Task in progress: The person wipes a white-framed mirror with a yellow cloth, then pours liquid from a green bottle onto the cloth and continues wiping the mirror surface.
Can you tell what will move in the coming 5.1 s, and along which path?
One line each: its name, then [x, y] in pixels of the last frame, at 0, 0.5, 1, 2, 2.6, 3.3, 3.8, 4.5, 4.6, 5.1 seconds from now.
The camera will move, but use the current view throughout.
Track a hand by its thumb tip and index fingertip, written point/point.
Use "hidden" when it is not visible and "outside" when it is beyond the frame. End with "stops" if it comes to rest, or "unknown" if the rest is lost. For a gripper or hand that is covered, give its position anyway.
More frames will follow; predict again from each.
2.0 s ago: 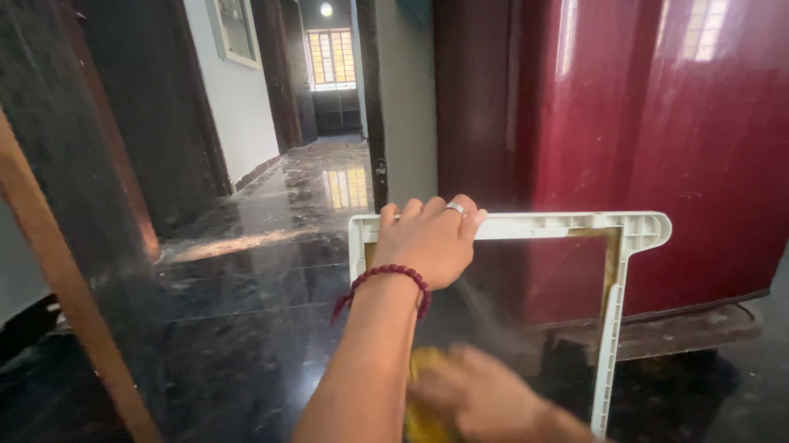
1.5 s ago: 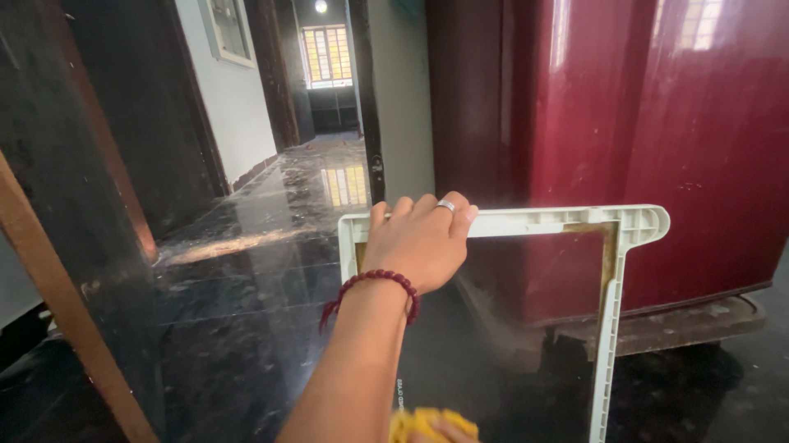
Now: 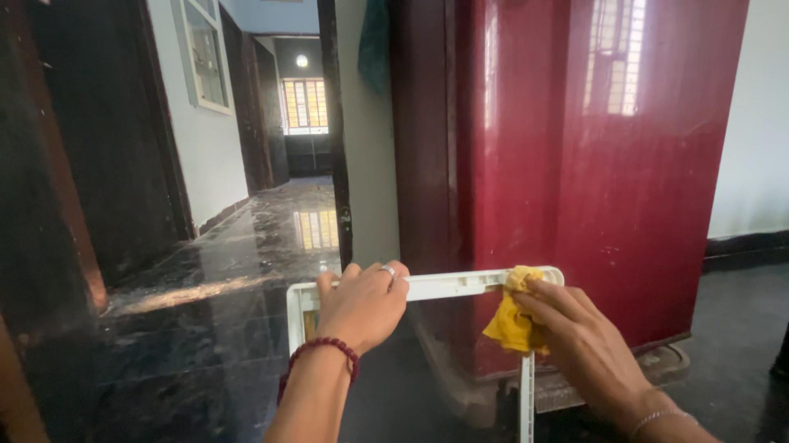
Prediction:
white-framed glass panel: [417, 391] [419, 386] [422, 385] [424, 380] [423, 397] [419, 387] [417, 399] [422, 418] [421, 413] [420, 402]
yellow cloth: [518, 313] [514, 338] [431, 301] [362, 304] [549, 306] [541, 441] [525, 351] [429, 296] [416, 302] [315, 232]
left hand: [397, 277]/[405, 283] [399, 283]/[405, 285] [401, 282]/[400, 281] [301, 232]/[306, 229] [329, 271]/[325, 281] [426, 276]/[432, 286] [419, 275]/[428, 281] [465, 350]/[416, 259] [443, 320]/[426, 277] [347, 239]/[340, 218]
right hand: [535, 330]/[512, 282] [524, 341]/[525, 314] [414, 264]/[420, 255] [315, 265]/[314, 256] [526, 256]/[526, 255] [543, 413]/[527, 413] [538, 305]/[525, 306] [439, 241]/[433, 235] [409, 268]/[420, 265] [446, 290]/[464, 293]

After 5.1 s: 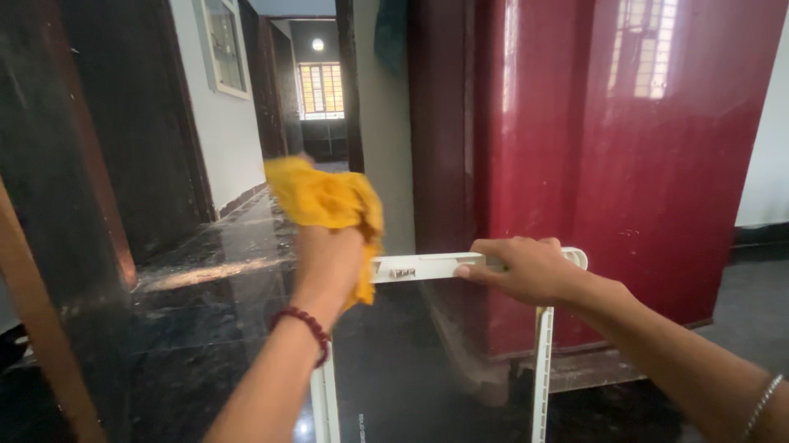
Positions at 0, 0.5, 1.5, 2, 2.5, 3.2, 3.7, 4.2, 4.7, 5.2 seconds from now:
white-framed glass panel: [432, 381] [427, 376] [426, 398] [431, 408] [432, 403] [430, 406] [438, 400] [428, 393] [433, 389] [433, 382]
yellow cloth: [330, 212] [453, 395] outside [393, 349] outside [450, 226] [317, 265] [441, 232] [328, 278] [404, 276]
left hand: [362, 219]/[355, 199] [458, 417]/[475, 382] outside [383, 356]/[412, 314] outside/[367, 426] [471, 246]/[448, 251] [344, 239]/[320, 268] [482, 219]/[452, 246] [360, 233]/[336, 256] [428, 235]/[404, 256]
right hand: [460, 272]/[478, 276] [456, 268]/[474, 264] [469, 243]/[472, 261] [471, 244]/[473, 253] [473, 244]/[476, 259] [482, 255]/[483, 262] [478, 249]/[479, 262] [477, 251]/[484, 261] [477, 249]/[478, 264] [475, 251]/[477, 259]

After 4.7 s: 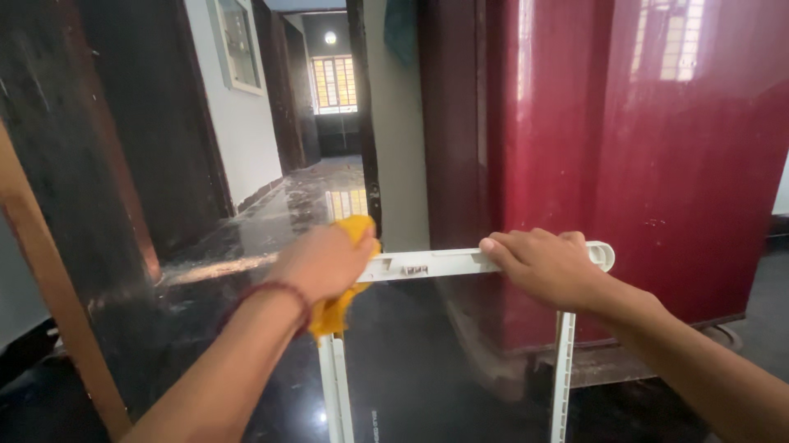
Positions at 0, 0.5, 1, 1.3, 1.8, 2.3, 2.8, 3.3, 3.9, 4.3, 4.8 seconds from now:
white-framed glass panel: [446, 384] [446, 377] [447, 388] [447, 389] [446, 394] [444, 396] [450, 396] [446, 393] [445, 402] [445, 406] [440, 408]
yellow cloth: [343, 273] [418, 272] [333, 369] outside [329, 301] outside [342, 316] [317, 255] [447, 407] [520, 313] outside
left hand: [373, 229]/[350, 251] [441, 230]/[418, 251] [295, 330]/[318, 331] [312, 411]/[343, 415] [291, 260]/[320, 262] [321, 415]/[352, 430] [324, 264]/[361, 276] [286, 217]/[331, 233] outside/[471, 433] [495, 334]/[524, 310] outside

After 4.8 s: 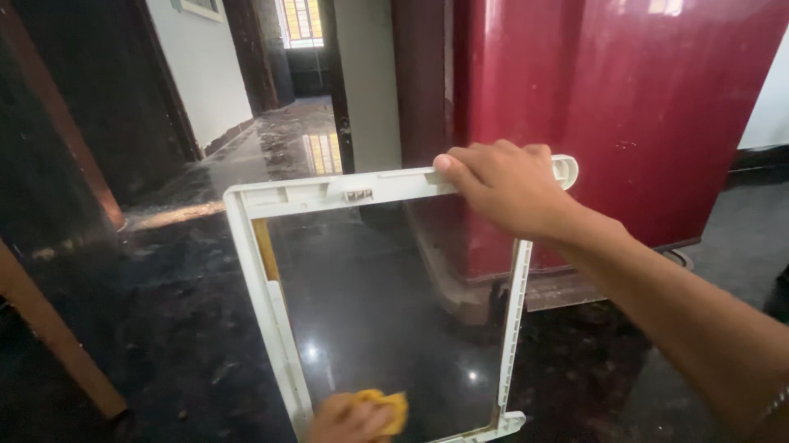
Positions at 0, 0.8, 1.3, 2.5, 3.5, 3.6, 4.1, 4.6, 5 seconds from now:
white-framed glass panel: [392, 326] [394, 319] [393, 305] [366, 308] [362, 301] [360, 300] [385, 325] [401, 377] [469, 430]
yellow cloth: [380, 411] [446, 352] [464, 168] [464, 178] [484, 159] [490, 155] [521, 182] [553, 228] [595, 318]
left hand: [383, 425]/[387, 408] [436, 345]/[456, 319] [444, 154]/[415, 101] [356, 148]/[345, 199] [394, 160]/[357, 189] [405, 164]/[368, 178] [381, 242]/[364, 202] [393, 281]/[390, 252] [404, 387]/[436, 346]
right hand: [446, 161]/[454, 183] [438, 164]/[441, 164] [472, 129]/[460, 147] [465, 168]/[457, 152] [473, 175]/[475, 148] [476, 178]/[472, 143] [497, 215]/[481, 177] [551, 257]/[528, 237] [582, 350]/[549, 313]

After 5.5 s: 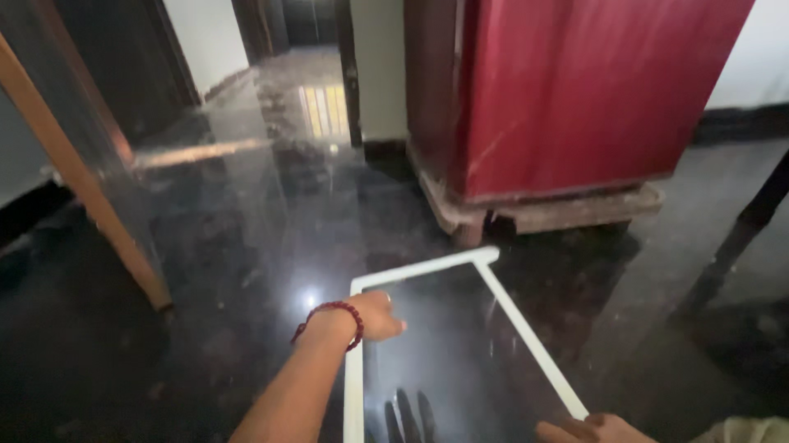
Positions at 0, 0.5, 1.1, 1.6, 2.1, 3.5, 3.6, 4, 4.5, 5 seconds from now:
white-framed glass panel: [454, 363] [444, 382] [425, 274] stops
yellow cloth: [554, 368] outside [512, 319] outside outside [628, 188] [629, 196] [629, 211] stops
green plastic bottle: hidden hidden hidden outside outside [587, 240] [588, 241] [585, 250] [588, 255] [584, 261]
left hand: [401, 323]/[387, 304] [413, 356]/[397, 322] [445, 315]/[429, 269] [764, 248]/[722, 175] outside [627, 149]/[611, 147] [626, 159]/[609, 153] [632, 162]/[608, 152] [646, 132]/[632, 131] [641, 158]/[608, 151]
right hand: outside/[546, 423] outside [505, 324]/[513, 290] outside outside [642, 161]/[633, 147] [617, 174]/[620, 155] [612, 188]/[616, 170] [612, 187]/[612, 169] [611, 190]/[611, 174]

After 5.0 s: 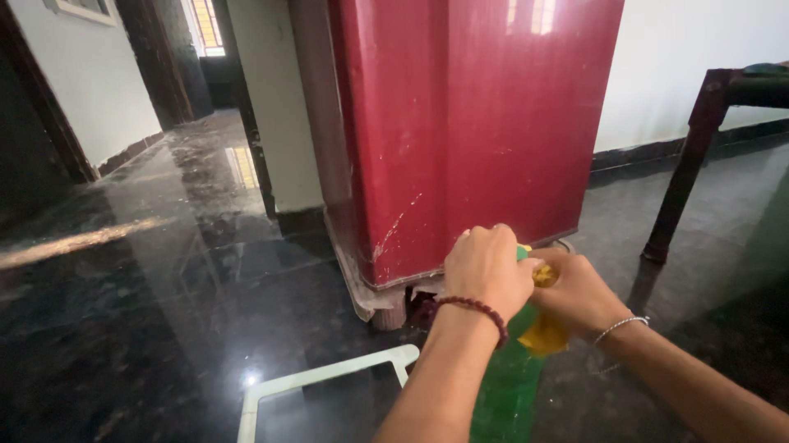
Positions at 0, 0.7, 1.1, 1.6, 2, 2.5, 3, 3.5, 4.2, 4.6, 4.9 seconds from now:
yellow cloth: [544, 308] [506, 310] [482, 319] [462, 313] [459, 333] [382, 354] [352, 381] [347, 425] [487, 306] [518, 289] [531, 290]
green plastic bottle: [508, 375] [477, 372] [465, 377] [459, 385] [449, 399] [408, 424] [404, 429] [428, 418] [465, 367] [495, 358] [502, 356]
green bottle cap: [520, 253] [467, 263] [435, 272] [414, 272] hidden hidden hidden hidden [440, 253] [479, 245] [495, 246]
left hand: [540, 262]/[508, 253] [472, 277]/[459, 271] [450, 262]/[418, 256] [442, 276]/[417, 267] [422, 286]/[405, 281] [291, 328]/[294, 350] [273, 402]/[264, 418] [290, 428]/outside [451, 249]/[427, 246] [499, 246]/[474, 231] [501, 248]/[509, 231]
right hand: [521, 289]/[520, 267] [472, 301]/[466, 274] [447, 312]/[447, 272] [433, 307]/[437, 274] [415, 330]/[417, 292] [338, 396]/[339, 347] [336, 431]/[336, 390] outside/[331, 442] [449, 304]/[456, 270] [494, 274]/[494, 252] [501, 277]/[508, 255]

